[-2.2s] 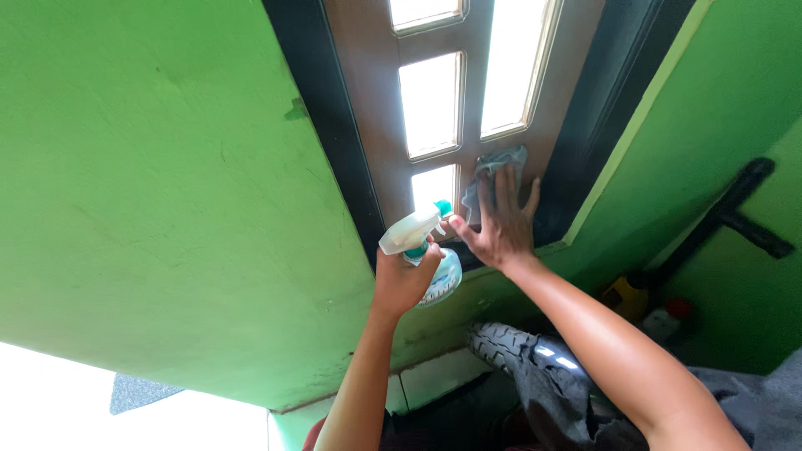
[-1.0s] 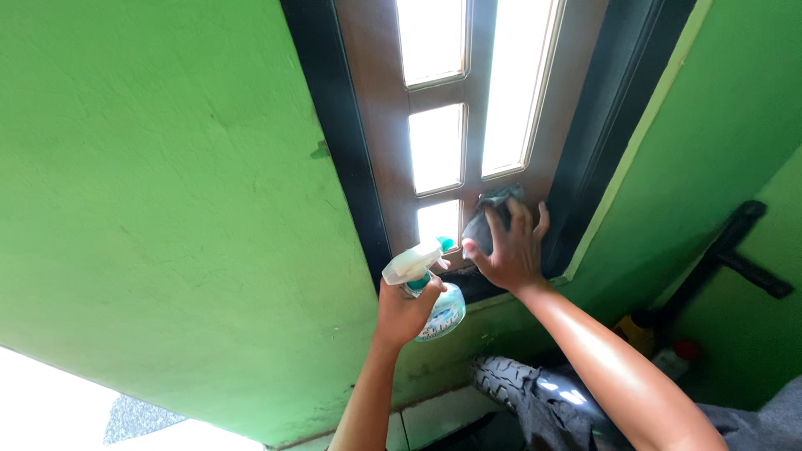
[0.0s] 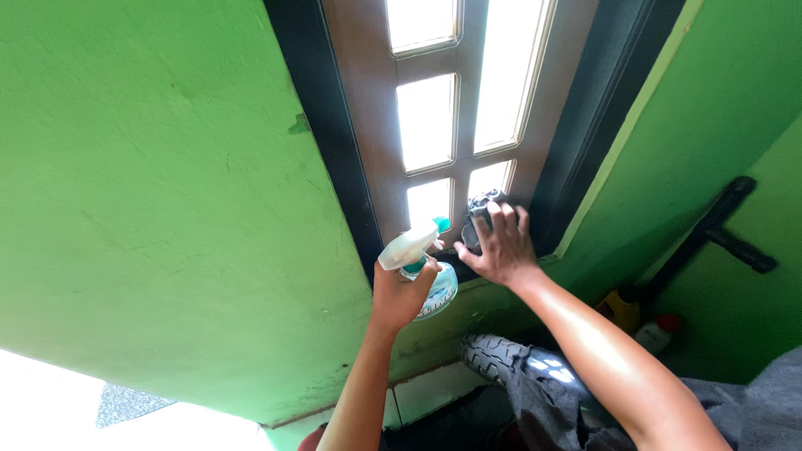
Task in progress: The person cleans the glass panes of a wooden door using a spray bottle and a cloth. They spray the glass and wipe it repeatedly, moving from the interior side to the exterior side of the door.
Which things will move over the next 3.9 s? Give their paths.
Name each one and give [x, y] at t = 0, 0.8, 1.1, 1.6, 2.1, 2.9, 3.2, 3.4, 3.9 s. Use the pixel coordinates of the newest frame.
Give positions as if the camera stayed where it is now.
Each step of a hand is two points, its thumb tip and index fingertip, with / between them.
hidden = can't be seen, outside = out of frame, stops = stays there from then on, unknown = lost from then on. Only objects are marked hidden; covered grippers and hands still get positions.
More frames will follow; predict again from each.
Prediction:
clear spray bottle with teal nozzle: [419, 267] [419, 268] [420, 269] [418, 270] [418, 274] [413, 272] [409, 266] [407, 260] [415, 247]
gray cleaning cloth: [484, 215] [481, 216] [484, 208] [487, 208] [487, 215] [491, 192] stops
left hand: [432, 261]/[434, 235] [432, 263]/[436, 241] [433, 263]/[437, 240] [432, 264]/[432, 241] [433, 268]/[435, 245] [428, 263]/[424, 241] [429, 256]/[416, 235] [430, 253]/[411, 232] [436, 246]/[421, 232]
right hand: [458, 247]/[472, 210] [450, 236]/[476, 208] [450, 233]/[477, 205] [440, 253]/[477, 207] [450, 258]/[473, 213] [446, 229]/[479, 186] [438, 241]/[478, 187] [441, 235]/[477, 192] [443, 235]/[475, 197]

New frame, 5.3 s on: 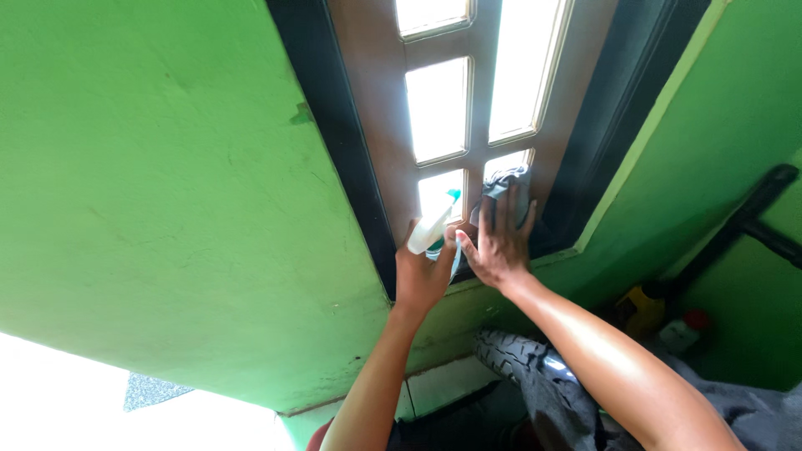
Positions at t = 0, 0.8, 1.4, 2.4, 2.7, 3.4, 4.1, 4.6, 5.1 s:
clear spray bottle with teal nozzle: [435, 232] [423, 250] [422, 251] [416, 255] stops
left hand: [454, 232]/[447, 213] [436, 239]/[438, 225] [437, 233]/[429, 211] [432, 240]/[424, 219] [433, 241]/[426, 218] [433, 242]/[425, 217] [432, 244]/[427, 225] stops
right hand: [457, 234]/[487, 192] [468, 233]/[490, 192] [467, 212]/[491, 186] [453, 248]/[488, 204] [457, 227]/[492, 177] [466, 215]/[494, 180] [463, 237]/[488, 198] [470, 214]/[499, 173] [468, 224]/[492, 183]

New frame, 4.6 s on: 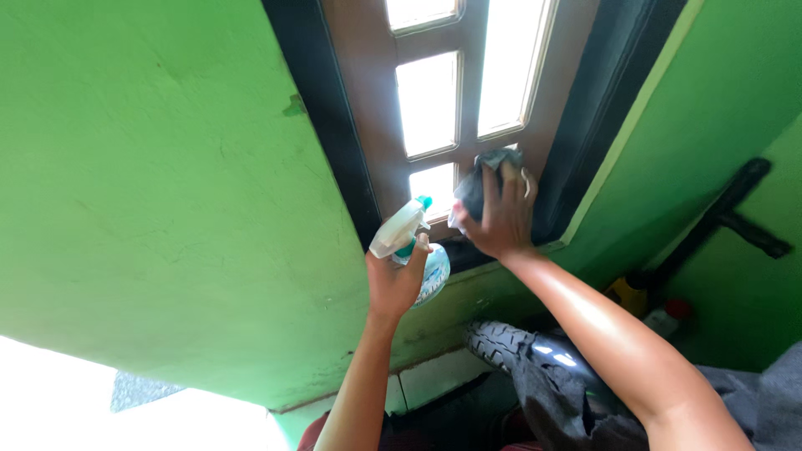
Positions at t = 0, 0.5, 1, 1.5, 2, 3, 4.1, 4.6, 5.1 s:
gray cleaning cloth: [485, 179] [489, 180] [492, 171] [489, 179] [492, 199] [491, 174] [490, 191] [492, 198] [493, 171]
right hand: [460, 206]/[488, 165] [458, 215]/[481, 175] [470, 208]/[483, 175] [464, 214]/[480, 174] [457, 231]/[477, 197] [450, 214]/[479, 167] [442, 225]/[481, 178] [454, 235]/[477, 192] [460, 208]/[479, 172]

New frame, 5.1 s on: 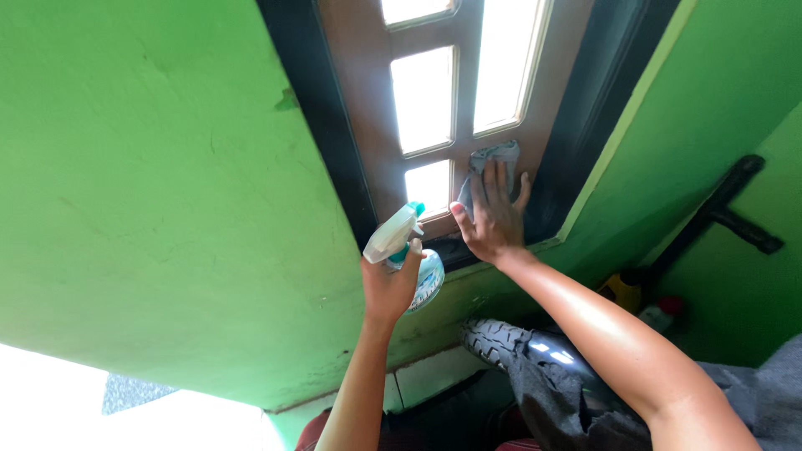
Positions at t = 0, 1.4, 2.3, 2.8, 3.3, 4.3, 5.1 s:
gray cleaning cloth: [490, 169] [485, 185] [482, 189] [494, 182] [485, 196] [486, 171] [487, 170]
right hand: [456, 206]/[475, 171] [446, 233]/[473, 180] [469, 214]/[483, 185] [466, 213]/[482, 176] [442, 229]/[472, 189] [460, 208]/[477, 168] [452, 200]/[477, 163]

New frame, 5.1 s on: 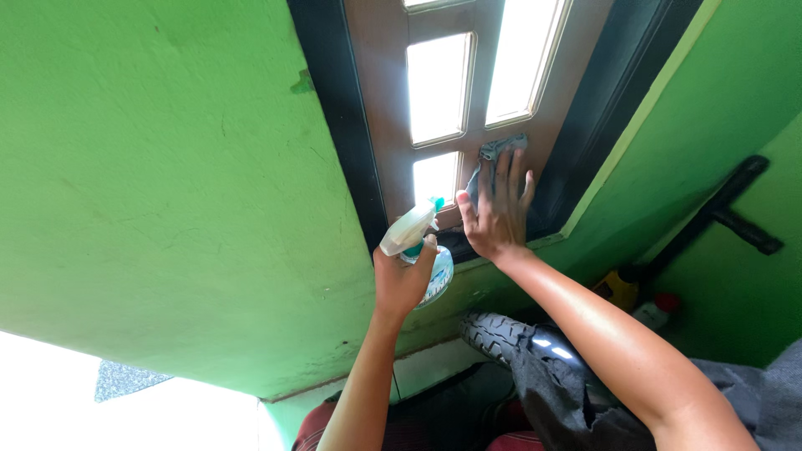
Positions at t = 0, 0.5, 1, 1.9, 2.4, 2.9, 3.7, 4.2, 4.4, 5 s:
gray cleaning cloth: [497, 163] [493, 191] [499, 165] [492, 196] [496, 169] [492, 181] [493, 165] [492, 190] [495, 170] [494, 168]
right hand: [462, 193]/[487, 155] [458, 228]/[481, 185] [459, 199]/[486, 160] [445, 240]/[484, 185] [450, 206]/[487, 159] [450, 216]/[483, 167] [446, 202]/[488, 153] [452, 236]/[481, 178] [454, 215]/[488, 160] [452, 215]/[487, 161]

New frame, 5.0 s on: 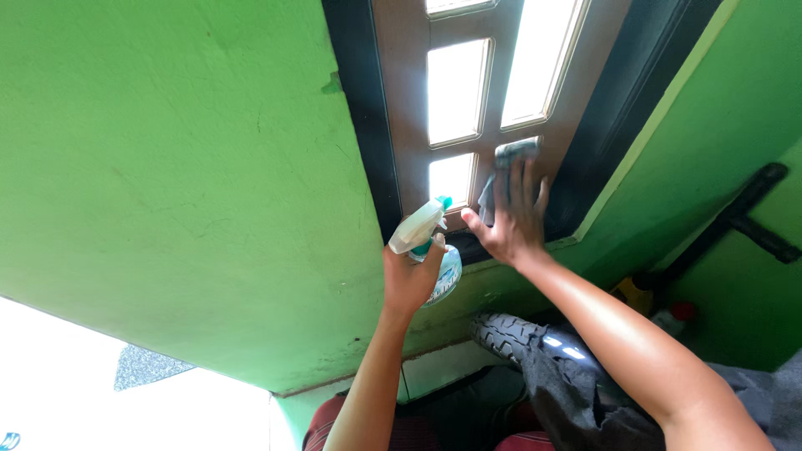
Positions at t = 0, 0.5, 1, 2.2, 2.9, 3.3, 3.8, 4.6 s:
gray cleaning cloth: [509, 169] [511, 168] [509, 173] [506, 194] [503, 195] [502, 198] [504, 196] [505, 187]
right hand: [466, 214]/[502, 163] [471, 213]/[503, 162] [464, 213]/[504, 163] [464, 230]/[498, 177] [461, 235]/[495, 184] [462, 237]/[494, 185] [464, 232]/[494, 186] [469, 220]/[497, 172]

